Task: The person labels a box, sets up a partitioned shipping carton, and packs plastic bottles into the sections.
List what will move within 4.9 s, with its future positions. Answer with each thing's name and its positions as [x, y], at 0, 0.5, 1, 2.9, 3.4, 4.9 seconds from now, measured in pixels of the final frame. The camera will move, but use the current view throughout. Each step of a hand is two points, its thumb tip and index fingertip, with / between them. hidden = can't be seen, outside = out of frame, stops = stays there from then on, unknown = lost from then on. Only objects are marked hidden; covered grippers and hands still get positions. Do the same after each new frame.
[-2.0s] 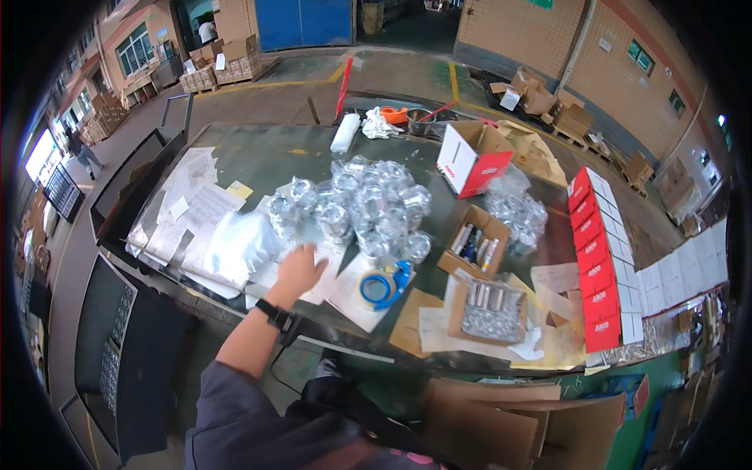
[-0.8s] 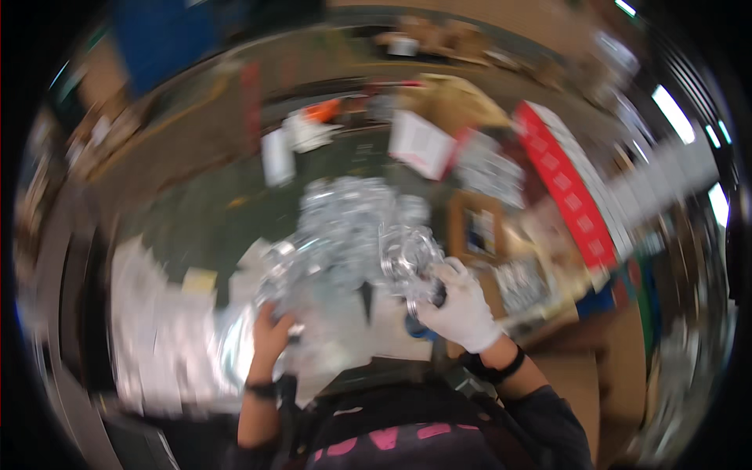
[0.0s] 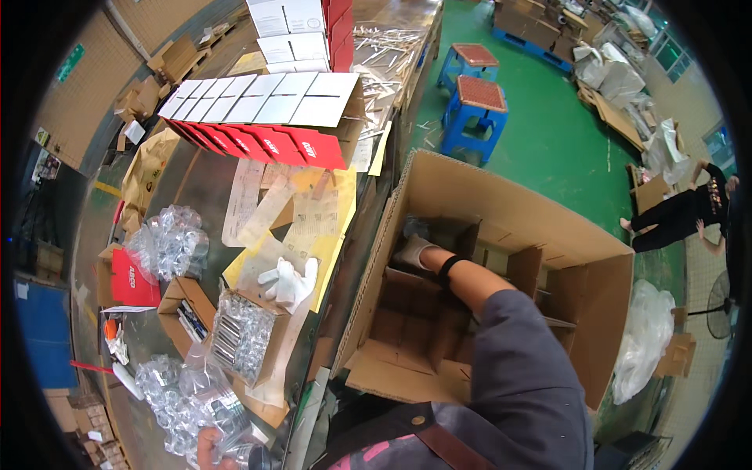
pair of bagged clear bottles: [414, 235] [420, 238] [450, 245] stops
pair of bagged clear bottles: [223, 417] [404, 286] [427, 234] hidden hidden hidden
pair of bagged clear bottles: hidden hidden hidden [204, 392] [217, 408] [239, 417]
left hand: [228, 465]/[217, 435] [409, 343]/[399, 296] [442, 258]/[438, 246] [235, 444]/[223, 439] [240, 444]/[234, 443] [251, 458]/[242, 454]
right hand: [390, 255]/[398, 241] [429, 235]/[428, 237] [576, 245]/[566, 235] [196, 416]/[183, 400] [198, 410]/[200, 415] [231, 445]/[221, 417]

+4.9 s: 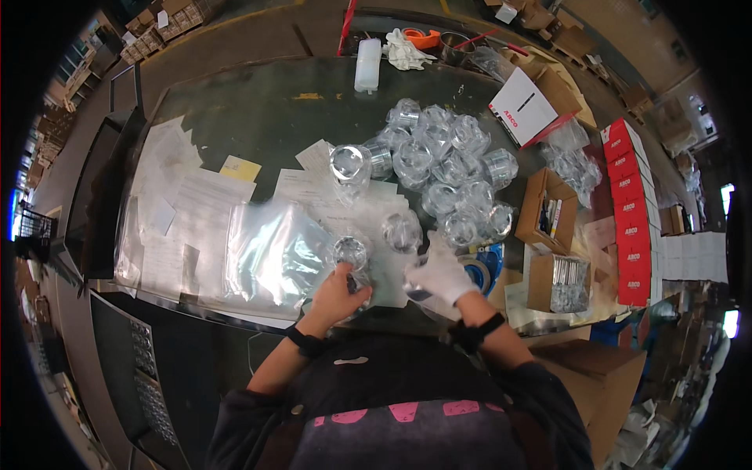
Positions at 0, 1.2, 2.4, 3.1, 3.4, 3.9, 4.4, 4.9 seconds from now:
partitioned cardboard shipping carton: [582, 388] [582, 388] [582, 388] [582, 388] [582, 388] [582, 388] [581, 428] [569, 432]
pair of bagged clear bottles: [409, 253] [427, 305] [564, 400] [560, 392] stops
pair of bagged clear bottles: [351, 268] [347, 266] [609, 378] [559, 400] [551, 403] [563, 419] stops
left hand: [369, 291]/[349, 267] [368, 290]/[348, 269] [611, 402]/[609, 370] [550, 414]/[552, 399] [541, 403]/[552, 400] outside/[610, 467] [524, 417]/[522, 424] [488, 444]/[489, 434]
right hand: [406, 270]/[428, 241] [443, 326]/[437, 296] [560, 394]/[560, 392] outside outside outside [535, 464]/[536, 460] outside/[520, 463]

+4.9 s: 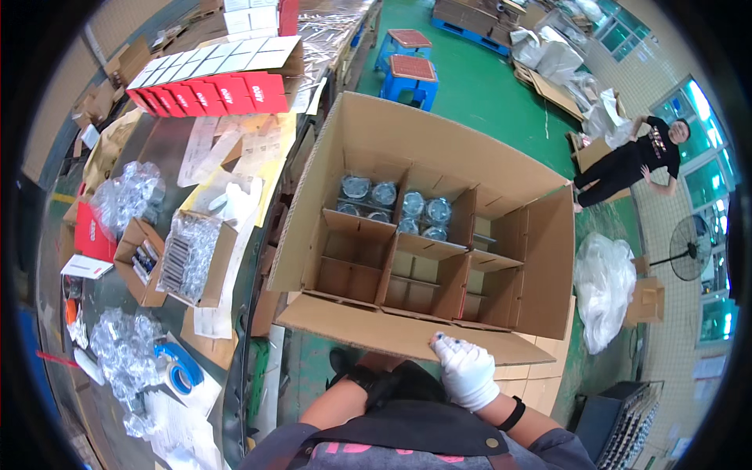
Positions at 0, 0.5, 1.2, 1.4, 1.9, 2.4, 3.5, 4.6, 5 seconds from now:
partitioned cardboard shipping carton: [425, 235] [423, 235] [420, 230] [424, 224] [418, 219] [424, 226] stops
pair of bagged clear bottles: hidden hidden hidden hidden hidden [141, 335] [124, 328] [499, 193] [446, 218]
pair of bagged clear bottles: hidden hidden hidden hidden hidden [126, 365] [178, 415] [146, 376] [355, 227]
left hand: [417, 343]/[410, 332] [388, 376]/[386, 370] [340, 309]/[342, 305] [343, 310]/[343, 308] [353, 294]/[352, 294] [136, 359]/[124, 373] [204, 423]/[181, 408] [185, 409]/[176, 392] [325, 317]/[303, 282]
right hand: [446, 352]/[437, 341] [420, 380]/[412, 366] [469, 327]/[472, 301] [470, 327]/[464, 319] [469, 308]/[467, 304] [312, 340]/[313, 332] [128, 334]/[118, 318] [495, 190]/[496, 188] [440, 232]/[443, 223]

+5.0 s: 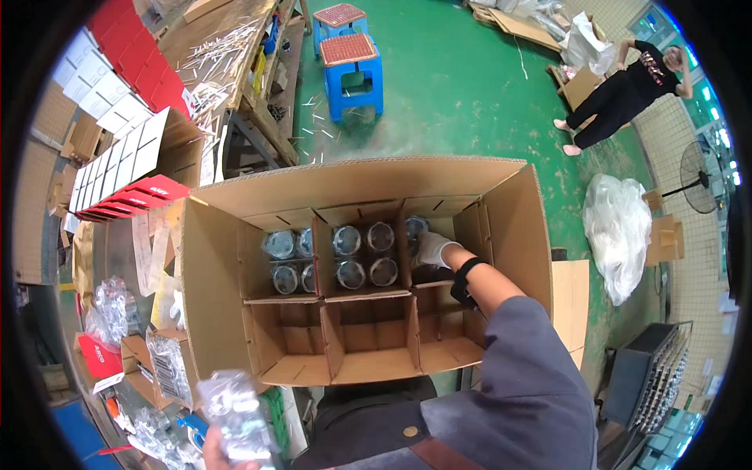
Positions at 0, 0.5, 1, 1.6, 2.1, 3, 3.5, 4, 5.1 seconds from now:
pair of bagged clear bottles: [239, 417] [411, 282] [450, 243] stops
pair of bagged clear bottles: hidden hidden hidden hidden [156, 421] [165, 416] [168, 435] [298, 308] [294, 324]
pair of bagged clear bottles: hidden hidden hidden hidden [184, 455] [177, 438] [210, 457] outside [335, 316]
left hand: [255, 463]/[239, 427] [409, 299]/[404, 280] [453, 260]/[448, 246] [467, 342]/[470, 318] [191, 449]/[187, 458] [189, 437]/[182, 433] [225, 454]/[222, 451] outside [343, 344]/[335, 319]
right hand: [411, 263]/[414, 247] [429, 249]/[428, 241] [487, 367]/[482, 354] [409, 392]/[405, 383] [206, 450]/[209, 441] [171, 423]/[163, 408] [183, 456]/[174, 429] [295, 333]/[305, 315] [471, 374]/[470, 366]

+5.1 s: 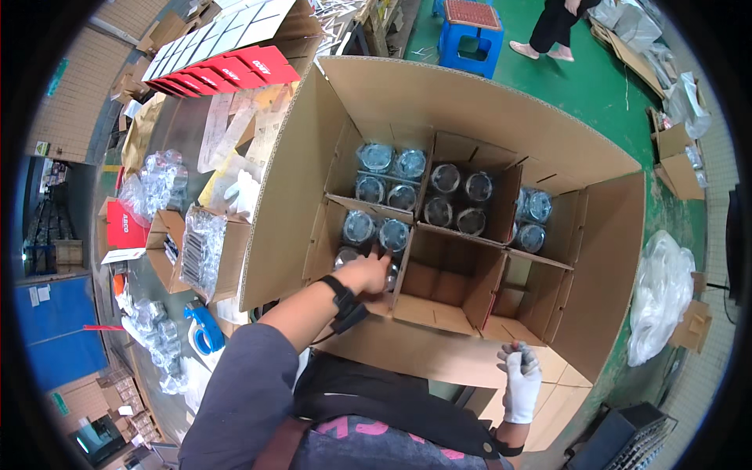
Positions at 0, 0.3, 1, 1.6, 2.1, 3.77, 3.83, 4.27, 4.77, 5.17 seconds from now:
pair of bagged clear bottles: [390, 249] [376, 255] stops
pair of bagged clear bottles: hidden hidden [154, 354] [168, 355] [185, 374] [416, 262] stops
pair of bagged clear bottles: hidden hidden [169, 381] [191, 399] [188, 401] [454, 273] [449, 274] [454, 272] hidden hidden
pair of bagged clear bottles: hidden hidden hidden hidden hidden hidden hidden hidden [154, 387] [163, 372]
left hand: [388, 283]/[386, 254] [308, 362]/[316, 346] [172, 370]/[165, 377] [190, 398]/[195, 388] [199, 401]/[196, 391] [453, 314]/[444, 284] [445, 320]/[435, 299] [299, 389]/[305, 378] [216, 381]/[214, 380] [165, 353]/[174, 367]
right hand: [514, 352]/[514, 344] [393, 340]/[389, 324] [165, 362]/[149, 351] [184, 360]/[172, 346] [201, 394]/[210, 364] [508, 358]/[505, 349] [504, 338]/[500, 327] [448, 242]/[451, 232] [455, 237]/[460, 237] [190, 350]/[195, 339]

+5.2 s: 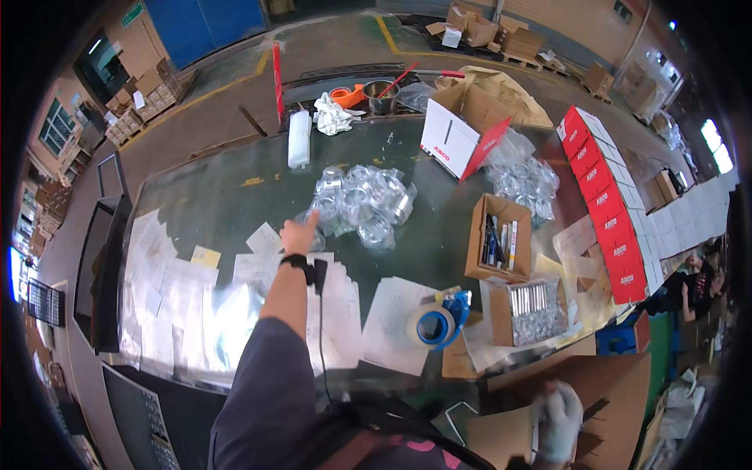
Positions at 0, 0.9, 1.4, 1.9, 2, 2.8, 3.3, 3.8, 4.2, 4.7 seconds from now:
partitioned cardboard shipping carton: [570, 417] [570, 417] [570, 417] [570, 417] [570, 417] [570, 417] [535, 400] [526, 404] [541, 411] [540, 396]
pair of bagged clear bottles: [376, 229] [408, 243] [513, 390] outside [523, 466] [529, 468] stops
pair of bagged clear bottles: [307, 227] [355, 250] hidden hidden hidden outside outside outside stops
left hand: [324, 216]/[294, 223] [354, 272]/[343, 240] [316, 231]/[316, 223] [378, 382]/[382, 358] [389, 419]/[394, 394] outside outside [505, 464]/[509, 450] [536, 440]/[550, 423] [531, 437]/[549, 423]
right hand: [549, 398]/[545, 390] [398, 254]/[405, 247] [507, 421]/[508, 400] outside [523, 460]/[522, 461] outside outside outside outside outside

